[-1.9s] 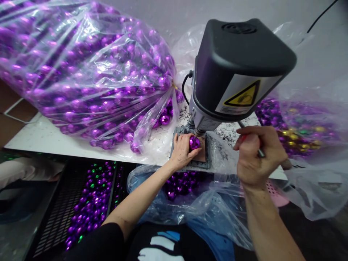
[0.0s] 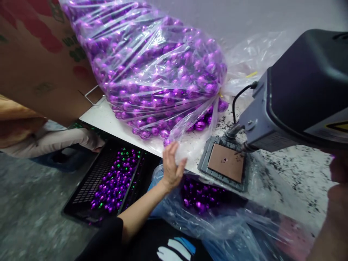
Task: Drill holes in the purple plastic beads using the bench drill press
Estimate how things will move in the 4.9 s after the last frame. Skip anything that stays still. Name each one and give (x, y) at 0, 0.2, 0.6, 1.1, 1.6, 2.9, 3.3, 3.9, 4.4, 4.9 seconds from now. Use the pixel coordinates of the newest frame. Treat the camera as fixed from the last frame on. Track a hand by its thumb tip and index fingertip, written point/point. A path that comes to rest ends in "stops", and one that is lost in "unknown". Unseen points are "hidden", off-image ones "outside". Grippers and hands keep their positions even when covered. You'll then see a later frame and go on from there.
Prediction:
drill press feed lever: hidden hidden hidden hidden hidden hidden hidden hidden outside (341, 181)
shiny purple bead: (168, 143) (171, 144) (178, 142) (181, 140) (184, 138) (216, 157) (223, 157) (231, 156) stops
left hand: (186, 158)/(178, 142) (180, 145)/(169, 134) (180, 145)/(181, 134) (176, 142)/(181, 138) (182, 144)/(187, 135) (220, 165)/(215, 149) (227, 166)/(224, 148) (233, 165)/(233, 149) (234, 162)/(231, 150) (233, 163)/(231, 151)

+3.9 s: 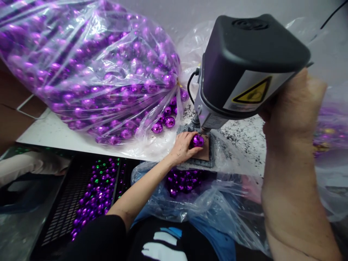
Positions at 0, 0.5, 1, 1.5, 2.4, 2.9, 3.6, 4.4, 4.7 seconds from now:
drill press feed lever: hidden (300, 83) (259, 142) (256, 144) (286, 123) (285, 123) (290, 118) (293, 116) (293, 115)
shiny purple bead: (170, 122) (170, 122) (170, 122) (170, 122) (170, 122) (170, 123) (178, 135) (189, 141) (195, 142)
left hand: (201, 148)/(198, 134) (202, 146)/(198, 135) (201, 146)/(197, 137) (201, 147)/(197, 138) (200, 149)/(194, 138) (175, 133)/(176, 124) (180, 133)/(178, 128) (194, 145)/(191, 133) (199, 147)/(197, 136)

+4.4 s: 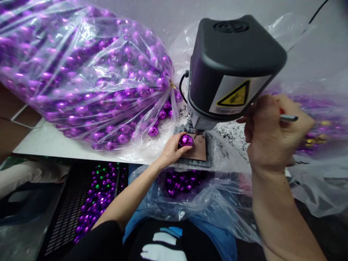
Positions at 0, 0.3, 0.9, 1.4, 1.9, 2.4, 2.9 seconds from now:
drill press feed lever: (280, 116) (280, 115) (253, 142) (243, 146) (280, 117) (283, 90) (285, 87)
shiny purple bead: (186, 141) (193, 143) (194, 143) (194, 144) (194, 144) hidden hidden
shiny purple bead: (153, 131) (153, 131) (153, 131) (153, 131) (153, 131) (153, 131) (171, 134)
left hand: (191, 146)/(187, 134) (196, 148)/(193, 137) (197, 148)/(195, 139) (197, 148)/(195, 139) (198, 147)/(194, 137) (173, 154)/(172, 139) (169, 132)/(170, 126)
right hand: (265, 94)/(249, 118) (264, 94)/(250, 118) (240, 131)/(233, 132) (232, 140)/(228, 133) (267, 101)/(243, 115) (269, 72)/(254, 103) (271, 69)/(247, 99)

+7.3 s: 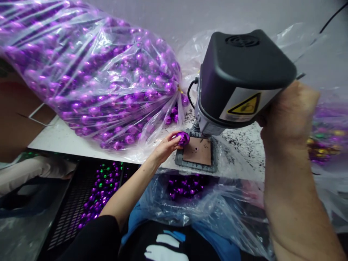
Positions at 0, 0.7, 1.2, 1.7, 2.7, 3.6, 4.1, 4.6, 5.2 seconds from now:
drill press feed lever: hidden (289, 85) (288, 85) (290, 85) (260, 149) (263, 149) (284, 131) (283, 131) (281, 131)
shiny purple bead: (183, 138) (196, 147) (198, 147) (199, 146) (200, 146) (200, 146) (193, 148) (185, 178) hidden
left hand: (181, 137)/(183, 133) (199, 152)/(196, 140) (203, 152)/(198, 140) (205, 152)/(199, 140) (205, 151)/(199, 142) (204, 150)/(198, 141) (200, 152)/(194, 140) (189, 179)/(191, 168) (172, 121)/(171, 117)

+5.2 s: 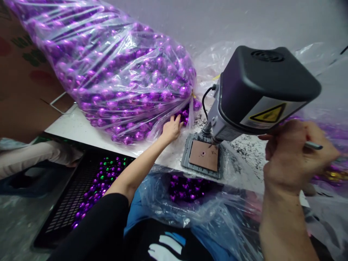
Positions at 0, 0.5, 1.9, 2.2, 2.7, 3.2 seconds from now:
drill press feed lever: (299, 142) (299, 141) (303, 139) (303, 141) (274, 159) (270, 160)
shiny purple bead: (178, 119) (183, 130) (207, 151) stops
left hand: (182, 123)/(181, 118) (187, 128)/(187, 126) (208, 157)/(209, 144) (212, 156)/(209, 145) stops
right hand: (294, 119)/(269, 133) (294, 117)/(270, 131) (295, 115)/(272, 132) (296, 116)/(274, 133) (264, 146)/(254, 146) (262, 147)/(254, 146)

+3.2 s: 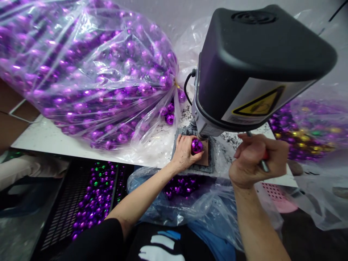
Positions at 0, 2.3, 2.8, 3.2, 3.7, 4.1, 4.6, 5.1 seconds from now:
drill press feed lever: (260, 156) (302, 81) (302, 79) (304, 79) (313, 88) (266, 151) (260, 155) (242, 143)
shiny purple bead: (169, 118) (178, 143) (186, 144) (193, 146) (196, 147) stops
left hand: (201, 151)/(197, 141) (178, 137)/(181, 137) (192, 147)/(189, 135) (196, 151)/(195, 137) (200, 151)/(197, 140) stops
right hand: (251, 141)/(242, 140) (287, 56)/(281, 93) (290, 59)/(275, 95) (293, 58)/(279, 97) (301, 71)/(276, 107) (259, 141)/(247, 135) (253, 143)/(243, 139) (239, 148)/(231, 145)

